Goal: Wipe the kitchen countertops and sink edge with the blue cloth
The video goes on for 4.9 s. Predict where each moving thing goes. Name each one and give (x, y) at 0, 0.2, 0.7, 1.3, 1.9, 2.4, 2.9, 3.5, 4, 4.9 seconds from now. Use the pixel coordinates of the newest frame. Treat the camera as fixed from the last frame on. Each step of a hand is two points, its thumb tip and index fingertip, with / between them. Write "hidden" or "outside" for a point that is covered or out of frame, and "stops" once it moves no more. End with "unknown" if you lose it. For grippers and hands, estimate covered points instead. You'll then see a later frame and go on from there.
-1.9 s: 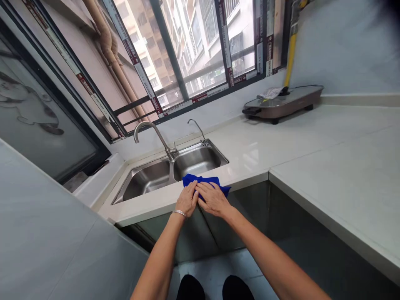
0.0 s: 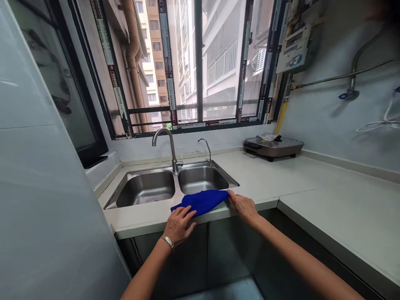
blue cloth: (201, 203) (205, 204) (191, 208) (189, 207) (133, 221) (113, 215) (161, 213) (229, 193) (234, 193) (266, 183)
left hand: (192, 220)/(195, 211) (187, 209)/(189, 202) (175, 209)/(179, 204) (216, 207)/(210, 197) (155, 210)/(145, 202) (133, 201)/(116, 204) (181, 206)/(170, 197) (257, 197)/(243, 187) (252, 194)/(241, 186) (286, 186)/(276, 178)
right hand: (230, 199)/(228, 196) (228, 200)/(227, 201) (204, 203)/(194, 194) (219, 201)/(215, 196) (218, 197)/(217, 193) (219, 197)/(218, 193) (218, 195)/(218, 194) (306, 225)/(295, 206) (309, 224)/(298, 205) (313, 225)/(301, 202)

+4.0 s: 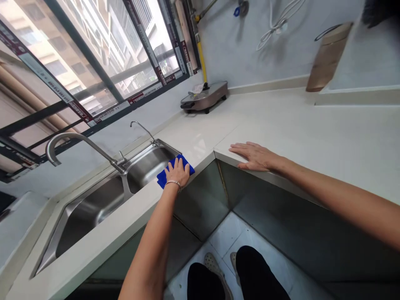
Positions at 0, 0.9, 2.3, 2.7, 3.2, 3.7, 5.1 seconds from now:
blue cloth: (174, 172) (202, 143) (183, 168) (202, 152) (206, 139) hidden (143, 205)
left hand: (188, 165)/(181, 159) (216, 139)/(209, 134) (196, 176)/(190, 158) (215, 153)/(209, 142) (217, 134)/(213, 130) unknown

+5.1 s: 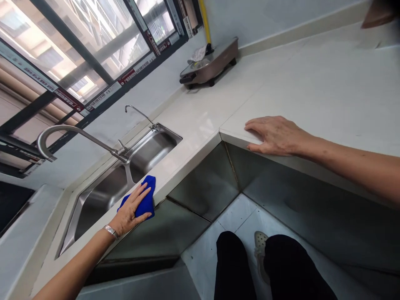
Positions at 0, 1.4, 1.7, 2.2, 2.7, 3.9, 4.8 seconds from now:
blue cloth: (141, 198) (169, 172) (130, 211) (89, 256) (110, 234) (199, 140) (229, 118)
left hand: (150, 212)/(150, 188) (182, 181)/(176, 158) (142, 219)/(134, 198) (105, 257)/(86, 242) (119, 230)/(111, 215) (171, 157)/(169, 152) (166, 195)/(158, 170)
right hand: (245, 147)/(241, 135) (246, 146)/(241, 132) (247, 146)/(243, 133) (245, 145)/(244, 133) (243, 146)/(245, 133) (241, 138)/(237, 133) (215, 122)/(218, 115)

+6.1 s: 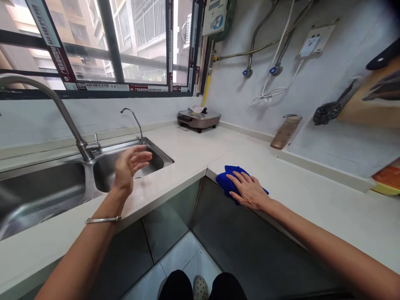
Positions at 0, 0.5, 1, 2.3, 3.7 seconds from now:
blue cloth: (235, 182) (217, 168) (211, 167) (171, 181) (216, 168)
left hand: (126, 148)/(144, 149) (168, 175)/(166, 170) (169, 180)/(167, 170) (162, 166)/(164, 165) (168, 177)/(166, 169)
right hand: (230, 191)/(226, 176) (210, 175)/(207, 163) (209, 171)/(201, 163) (171, 185)/(169, 173) (214, 166)/(213, 160)

